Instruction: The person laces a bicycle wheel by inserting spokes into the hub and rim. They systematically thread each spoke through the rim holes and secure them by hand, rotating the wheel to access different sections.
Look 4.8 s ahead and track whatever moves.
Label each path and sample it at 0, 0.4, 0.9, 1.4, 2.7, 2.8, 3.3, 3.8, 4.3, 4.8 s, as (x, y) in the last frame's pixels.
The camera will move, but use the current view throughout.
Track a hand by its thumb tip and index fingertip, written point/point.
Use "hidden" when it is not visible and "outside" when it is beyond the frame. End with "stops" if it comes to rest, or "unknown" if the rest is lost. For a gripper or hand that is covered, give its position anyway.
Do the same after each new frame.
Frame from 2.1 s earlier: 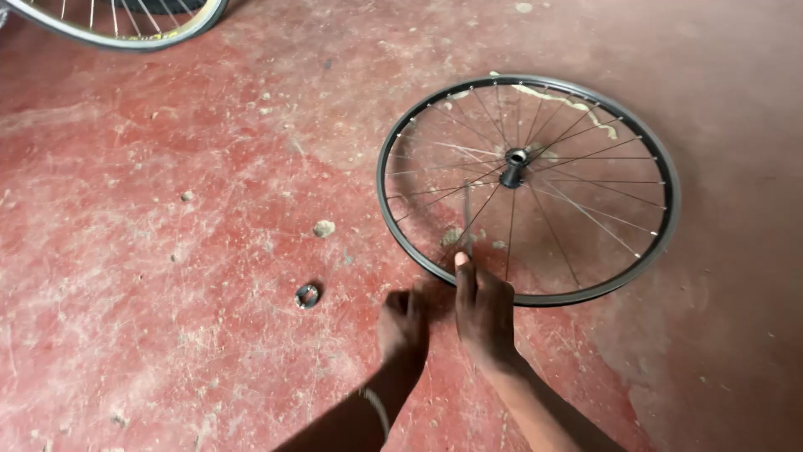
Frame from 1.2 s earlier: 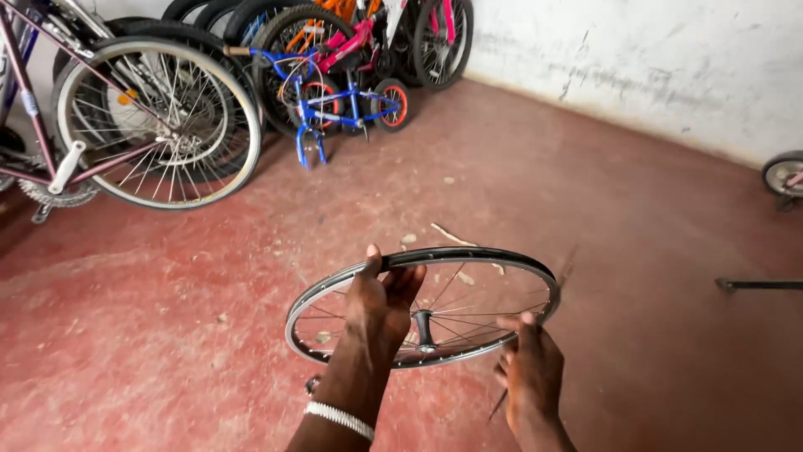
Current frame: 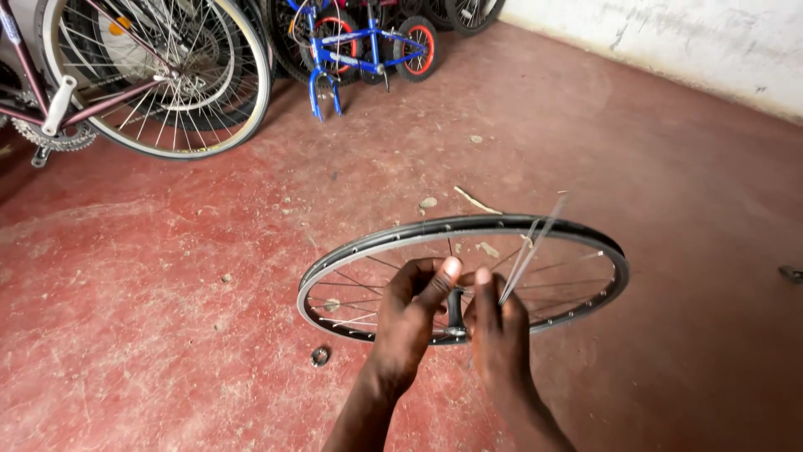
bicycle wheel without tire: (458, 291) (471, 302) (479, 311) (484, 303) (453, 266) (452, 275) (402, 273) (391, 268) (400, 264) (417, 292)
bunch of loose spokes: (508, 289) (456, 296) (427, 273) (373, 291) (442, 323) (439, 334) (395, 326) (393, 325) (401, 326) (424, 348)
single metal spoke: hidden hidden hidden (481, 258) (555, 150) (537, 184) (463, 325) (451, 322) (452, 340) (480, 378)
left hand: (451, 267)/(458, 269) (486, 296)/(488, 292) (427, 252)/(453, 263) (366, 270)/(396, 276) (444, 295)/(440, 292) (430, 288)/(437, 289) (392, 287)/(396, 291) (391, 284)/(397, 283) (402, 285)/(407, 284) (428, 305)/(436, 303)
right hand: (485, 276)/(458, 291) (460, 326)/(449, 317) (474, 307)/(466, 305) (485, 269)/(478, 272) (508, 158)/(517, 185) (546, 213)/(524, 247) (491, 300)/(472, 284) (451, 317)/(434, 310) (447, 321)/(439, 333) (458, 313)/(449, 315)

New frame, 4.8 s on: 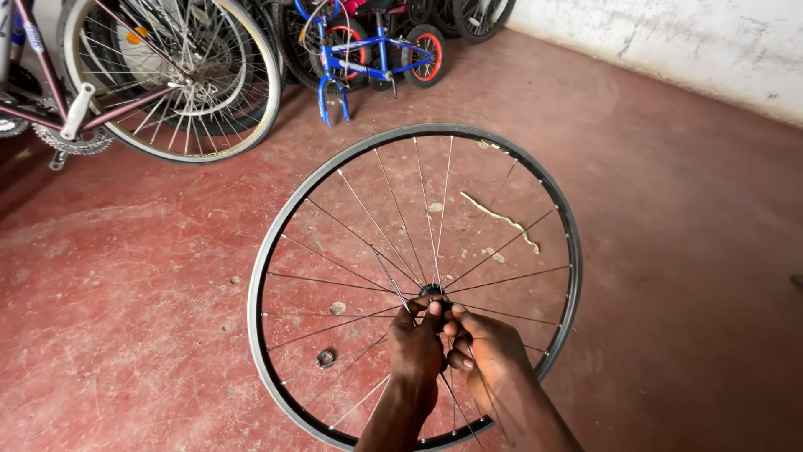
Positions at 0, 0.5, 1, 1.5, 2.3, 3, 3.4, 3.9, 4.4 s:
bicycle wheel without tire: (422, 291) (421, 305) (420, 306) (432, 306) (496, 295) (495, 328) (485, 323) (484, 340) (484, 338)
bunch of loose spokes: (427, 345) (424, 347) (422, 344) (429, 343) (445, 347) (440, 352) (430, 352) (421, 360) (418, 307)
single metal spoke: (481, 377) (473, 373) (469, 381) (481, 329) (516, 276) (523, 296) (520, 297) (510, 308) (489, 305)
left hand: (432, 304)/(439, 302) (429, 307)/(436, 306) (426, 306)/(436, 306) (433, 306)/(446, 305) (469, 319)/(476, 317) (460, 346)/(469, 345) (462, 360)/(473, 361) (450, 368)/(459, 367) (444, 287)/(460, 290)
right hand: (460, 312)/(451, 314) (458, 325)/(452, 330) (455, 328)/(451, 342) (485, 310)/(475, 314) (504, 302)/(503, 316) (545, 254)/(527, 274) (608, 221)/(529, 282) (543, 235)/(525, 264) (511, 237)/(496, 266)

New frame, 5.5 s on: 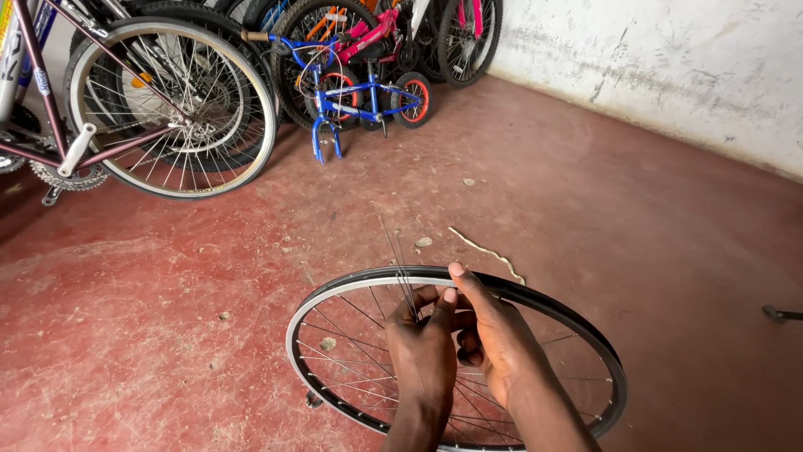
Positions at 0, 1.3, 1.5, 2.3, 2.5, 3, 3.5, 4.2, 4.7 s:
bicycle wheel without tire: (454, 370) (434, 348) (434, 346) (417, 341) stops
bunch of loose spokes: (413, 311) (384, 286) (391, 292) (381, 291) (380, 290) (384, 299) (389, 299) (402, 304) (405, 297)
small silver spoke nipple: hidden hidden (485, 331) (472, 324) (473, 321) (476, 315) (478, 309) hidden hidden
left hand: (450, 295)/(455, 294) (383, 249)/(399, 265) (390, 249)/(413, 268) (371, 253)/(411, 269) (369, 252)/(411, 268) (374, 255)/(413, 265) (383, 255)/(416, 267) (392, 255)/(426, 267) (403, 252)/(432, 263)
right hand: (460, 273)/(448, 299) (480, 324)/(457, 308) (480, 301)/(458, 309) (477, 335)/(450, 311) (476, 320)/(455, 314) (489, 312)/(473, 310) (495, 315)/(481, 316) (462, 239)/(467, 247) (443, 248)/(466, 250)

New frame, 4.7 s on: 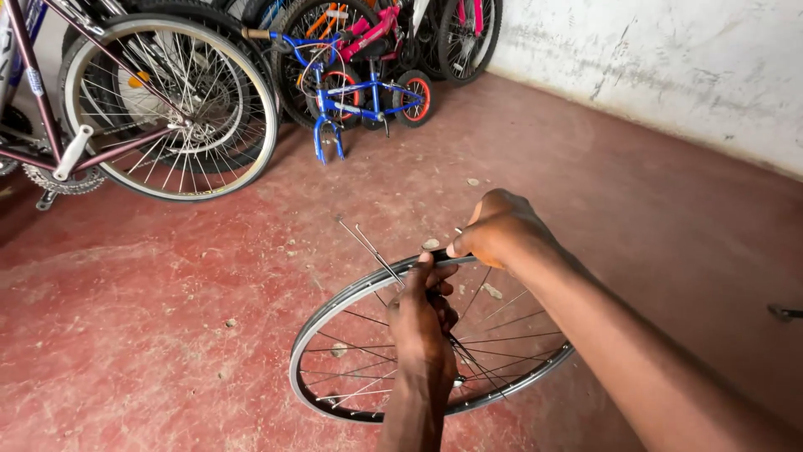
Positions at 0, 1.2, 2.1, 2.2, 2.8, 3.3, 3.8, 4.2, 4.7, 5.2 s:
bicycle wheel without tire: (439, 345) (440, 350) (445, 347) (448, 348) (450, 346) (459, 344) (456, 346) (460, 344) (440, 345) (443, 349)
bunch of loose spokes: (423, 304) (434, 305) (435, 304) (439, 305) (446, 304) stops
single metal spoke: (474, 299) (484, 303) (493, 296) (495, 296) (499, 299) (506, 301) (505, 303) (505, 303) (496, 288) (503, 295)
left hand: (420, 257)/(450, 269) (439, 259)/(464, 269) (437, 261)/(466, 268) (438, 260)/(470, 271) (448, 257)/(478, 270) (455, 258)/(481, 268) (455, 261)/(478, 269) (455, 258)/(476, 266) (450, 256)/(475, 264) (458, 256)/(486, 265)
right hand: (459, 253)/(482, 254) (482, 244)/(481, 244) (484, 255)/(493, 230) (480, 257)/(496, 241) (510, 250)/(501, 246) (493, 258)/(511, 247) (511, 247)/(511, 241) (498, 255)/(510, 242) (491, 249)/(510, 250) (512, 246)/(511, 242)

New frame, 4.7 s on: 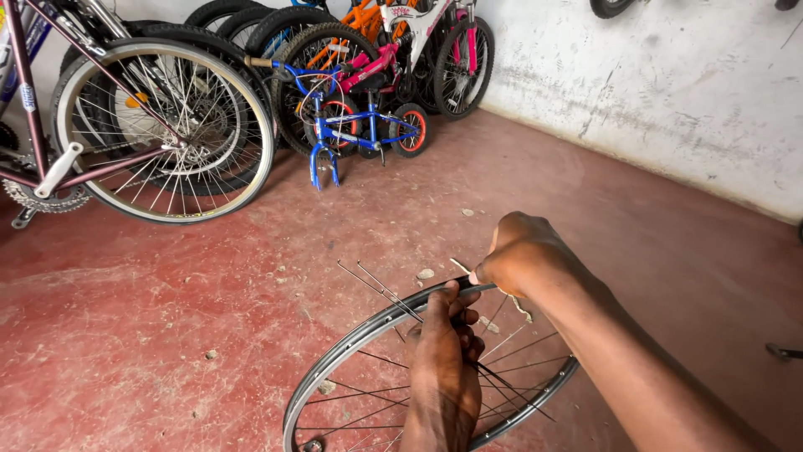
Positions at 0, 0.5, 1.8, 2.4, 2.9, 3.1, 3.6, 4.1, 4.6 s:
bicycle wheel without tire: (435, 380) (439, 385) (435, 385) (454, 379) (449, 372) (451, 378) stops
bunch of loose spokes: (442, 336) (447, 339) (439, 337) (435, 338) (419, 341) (419, 349) stops
single metal spoke: (492, 321) (499, 328) (490, 321) (498, 330) (477, 325) (472, 339) (470, 348) (468, 352) (468, 356)
left hand: (446, 287)/(471, 296) (454, 288)/(482, 298) (446, 288)/(468, 292) (440, 289)/(461, 293) (432, 298)/(446, 303) (433, 303)/(440, 300) (439, 310)/(442, 308) (441, 316)/(442, 302) (446, 314)/(449, 304)
right hand: (486, 281)/(505, 283) (508, 279)/(506, 273) (481, 282)/(492, 282) (489, 285)/(490, 276) (467, 241)/(465, 274) (445, 271)/(453, 287) (459, 297)/(450, 297) (461, 308)/(453, 292) (461, 313)/(462, 293)

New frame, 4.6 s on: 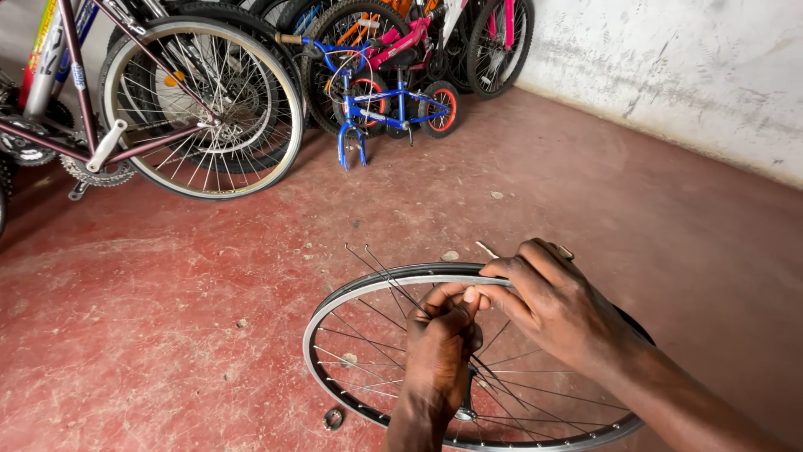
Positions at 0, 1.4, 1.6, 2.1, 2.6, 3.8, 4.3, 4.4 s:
bunch of loose spokes: (439, 326) (440, 325) (440, 323) (441, 322) (438, 322) (434, 321) (419, 322) (415, 327)
single metal spoke: (493, 339) (495, 334) (496, 331) (498, 329) (497, 329) (491, 317) (482, 319) (478, 323)
left hand: (472, 296)/(475, 286) (469, 293)/(472, 283) (471, 293)/(475, 283) (472, 290)/(478, 283) (471, 290)/(473, 279) (463, 286)/(459, 284) (428, 284)/(431, 283) (428, 291)/(429, 288)
right hand: (488, 295)/(490, 275) (493, 291)/(485, 275) (493, 292)/(486, 274) (494, 292)/(485, 273) (494, 293)/(487, 276) (506, 249)/(509, 252) (543, 342)/(564, 279) (536, 350)/(565, 279)

